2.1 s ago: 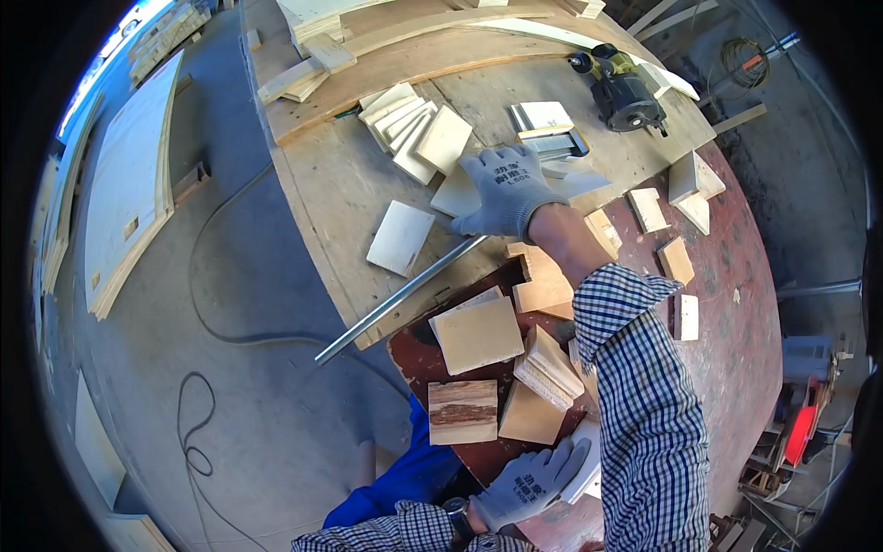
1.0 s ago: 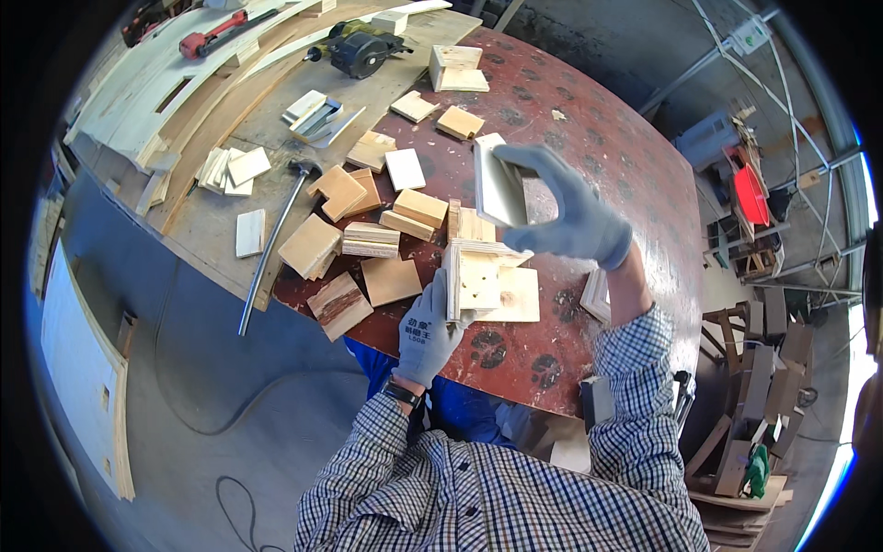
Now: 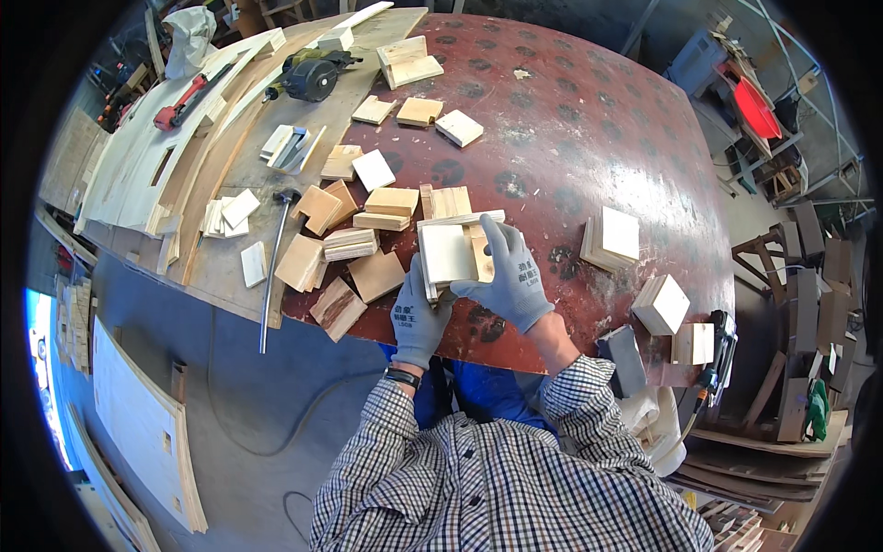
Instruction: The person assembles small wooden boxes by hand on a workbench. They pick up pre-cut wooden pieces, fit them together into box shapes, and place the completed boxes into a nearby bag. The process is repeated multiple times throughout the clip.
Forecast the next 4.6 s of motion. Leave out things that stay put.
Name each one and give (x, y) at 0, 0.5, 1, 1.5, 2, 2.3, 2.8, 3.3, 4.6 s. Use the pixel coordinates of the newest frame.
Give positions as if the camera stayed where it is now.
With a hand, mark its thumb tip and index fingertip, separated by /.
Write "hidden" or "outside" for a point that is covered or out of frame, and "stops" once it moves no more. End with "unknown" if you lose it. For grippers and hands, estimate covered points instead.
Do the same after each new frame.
thin white plywood square: (447, 253) (438, 253) (442, 253) (443, 249) (436, 205) (282, 218) (251, 266) stops
three-sided wooden corner jig: (455, 248) (463, 252) (462, 253) (458, 249) (472, 260) (449, 285) (463, 251) (464, 249) hidden
stack of knotty wooden squares: (480, 254) (480, 254) (480, 254) (480, 254) (480, 254) (480, 254) (480, 254) (446, 256) hidden
tan wooden block: (299, 262) (299, 262) (299, 262) (299, 262) (299, 262) (299, 262) (299, 262) (299, 262) (282, 249)
left hand: (455, 287)/(418, 255) (441, 292)/(419, 258) (448, 289)/(410, 256) (449, 288)/(418, 251) (463, 287)/(425, 252) (463, 290)/(432, 256) (458, 284)/(416, 252) (441, 286)/(419, 256) (286, 269)/(267, 239)
right hand: (455, 288)/(483, 219) (444, 290)/(474, 239) (447, 291)/(472, 239) (450, 283)/(463, 226) (447, 198)/(452, 206) (281, 205)/(292, 215) (505, 234)/(508, 209) (454, 285)/(474, 248) unknown

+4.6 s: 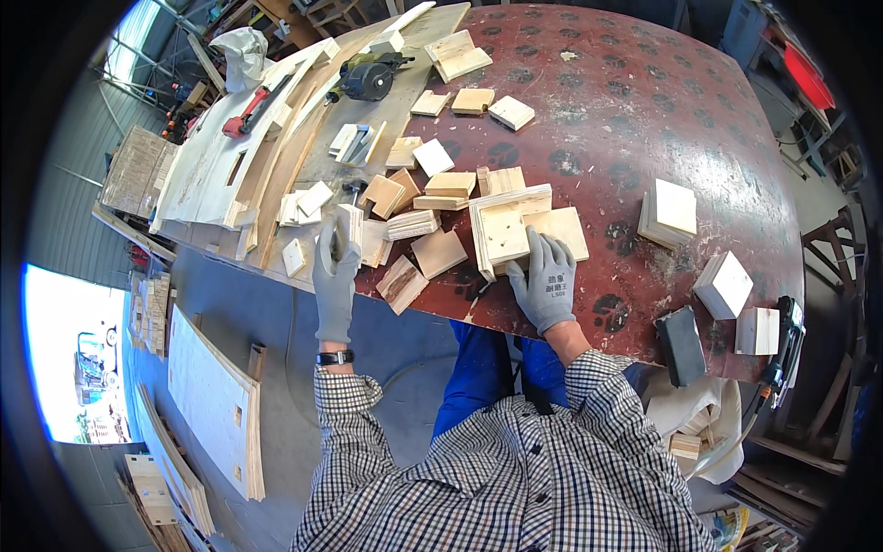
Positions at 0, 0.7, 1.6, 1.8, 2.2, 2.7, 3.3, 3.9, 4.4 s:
three-sided wooden corner jig: hidden (523, 231) (521, 232) (522, 231) (517, 230) (544, 259) stops
stack of knotty wooden squares: hidden (505, 235) (505, 236) (505, 234) (502, 235) (532, 268) stops
left hand: (353, 246)/(336, 221) (365, 248)/(335, 238) (371, 254)/(331, 235) (399, 257)/(349, 228) (496, 276)/(476, 249) (515, 298)/(500, 264) stops

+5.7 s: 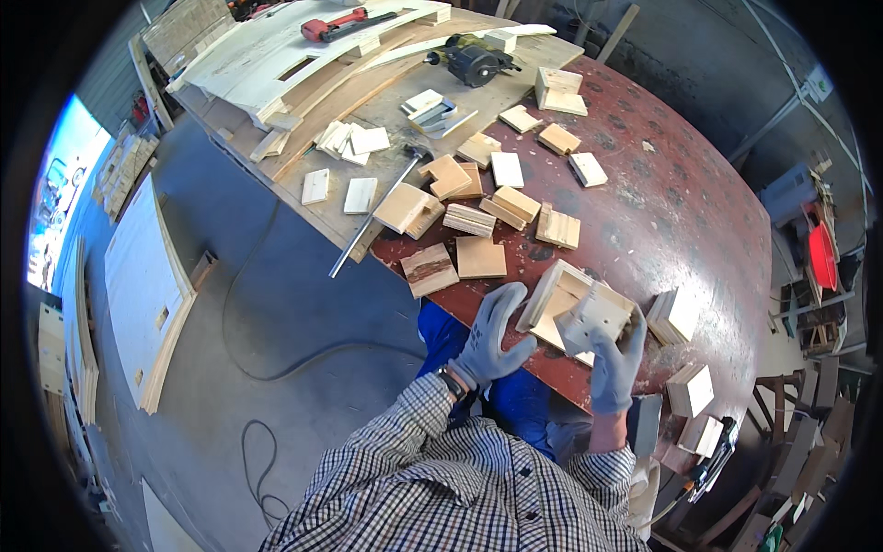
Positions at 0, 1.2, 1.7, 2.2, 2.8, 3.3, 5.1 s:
stack of knotty wooden squares: (593, 317) (329, 209) (337, 189) stops
bundle of plywood squares: (469, 219) (469, 219) (469, 219) (469, 219) (449, 190) (409, 186) (377, 170)
left hand: (530, 341)/(521, 289) (316, 199)/(323, 201) (329, 184)/(325, 183) (446, 228)/(456, 177) (432, 185)/(435, 190) (394, 184)/(393, 159) (528, 246)/(530, 193)
right hand: (594, 334)/(623, 301) (607, 361)/(619, 343) (602, 360)/(614, 341) (599, 360)/(612, 341) (595, 356)/(608, 339) unknown

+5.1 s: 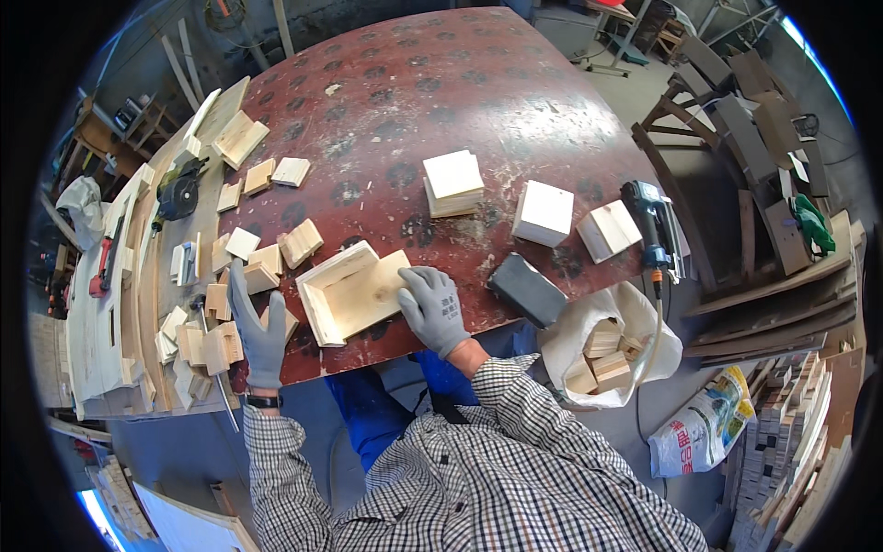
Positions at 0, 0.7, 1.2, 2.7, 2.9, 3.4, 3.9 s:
stack of pale plywood squares: (453, 177) (453, 177) (453, 177) (459, 159) (455, 159) (447, 150) (375, 272)
left hand: (273, 296)/(237, 267) (328, 316)/(311, 302) (330, 313)/(309, 296) (358, 310)/(317, 297) (357, 311)/(316, 298) (363, 312)/(318, 298) (364, 321)/(308, 302)
right hand: (402, 295)/(404, 271) (562, 281)/(582, 244) (555, 237)/(549, 170) (448, 176)/(474, 131) (447, 179)/(471, 130) (443, 172)/(473, 121) (380, 298)/(387, 234)

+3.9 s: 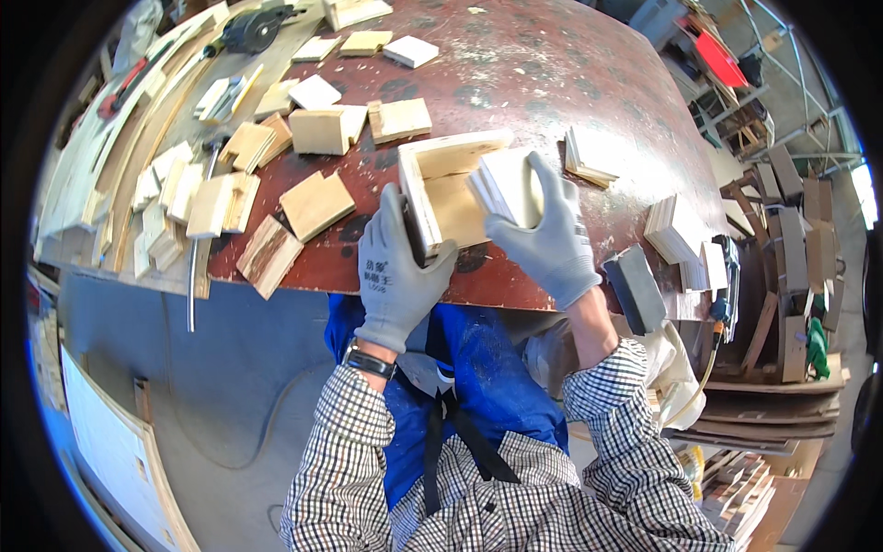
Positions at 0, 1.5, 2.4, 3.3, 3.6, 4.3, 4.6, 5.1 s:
three-sided wooden corner jig: (453, 190) (448, 189) (460, 192) (435, 190) (451, 192) stops
stack of pale plywood squares: (508, 189) (444, 200) (445, 198) hidden hidden hidden hidden hidden
short stack of pale plywood squares: (589, 157) (589, 157) (589, 157) (457, 175) (454, 189) (450, 188) stops
right hand: (496, 223)/(536, 157) (463, 239)/(488, 180) (559, 149)/(580, 130) (434, 217)/(495, 154) (456, 237)/(484, 171) (456, 238)/(505, 162) (462, 237)/(494, 172) (461, 238)/(494, 169)

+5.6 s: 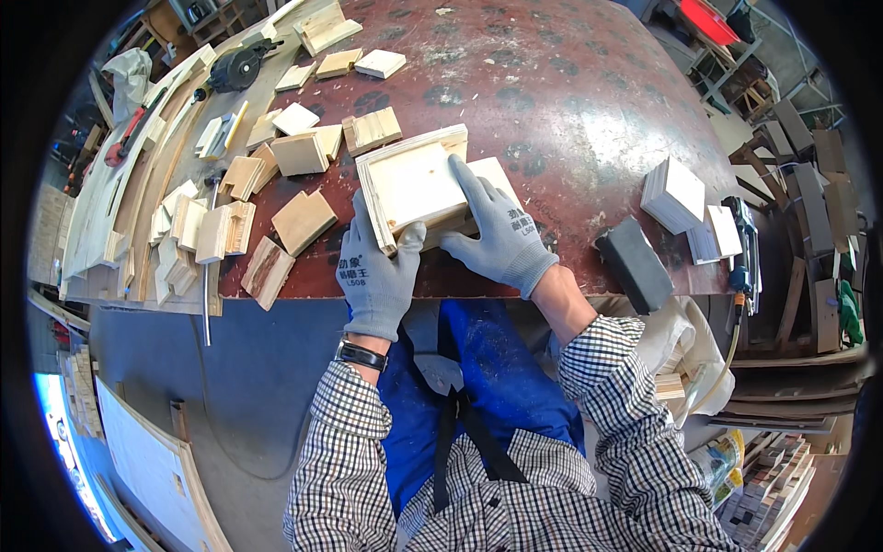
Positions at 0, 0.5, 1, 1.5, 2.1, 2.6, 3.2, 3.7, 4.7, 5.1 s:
left hand: (424, 224)/(367, 189) (420, 222)/(371, 190) (423, 222)/(368, 191) (425, 224)/(373, 191) (435, 235)/(372, 192) (421, 234)/(369, 200) (412, 241)/(369, 202) (418, 239)/(375, 203) (432, 233)/(383, 193) (431, 232)/(379, 191)
right hand: (448, 237)/(460, 159) (447, 234)/(464, 164) (445, 229)/(465, 165) (456, 239)/(469, 161) (452, 237)/(450, 172) (443, 236)/(451, 189) (445, 234)/(448, 190) (462, 230)/(441, 187) (454, 238)/(450, 179) (457, 234)/(442, 177)

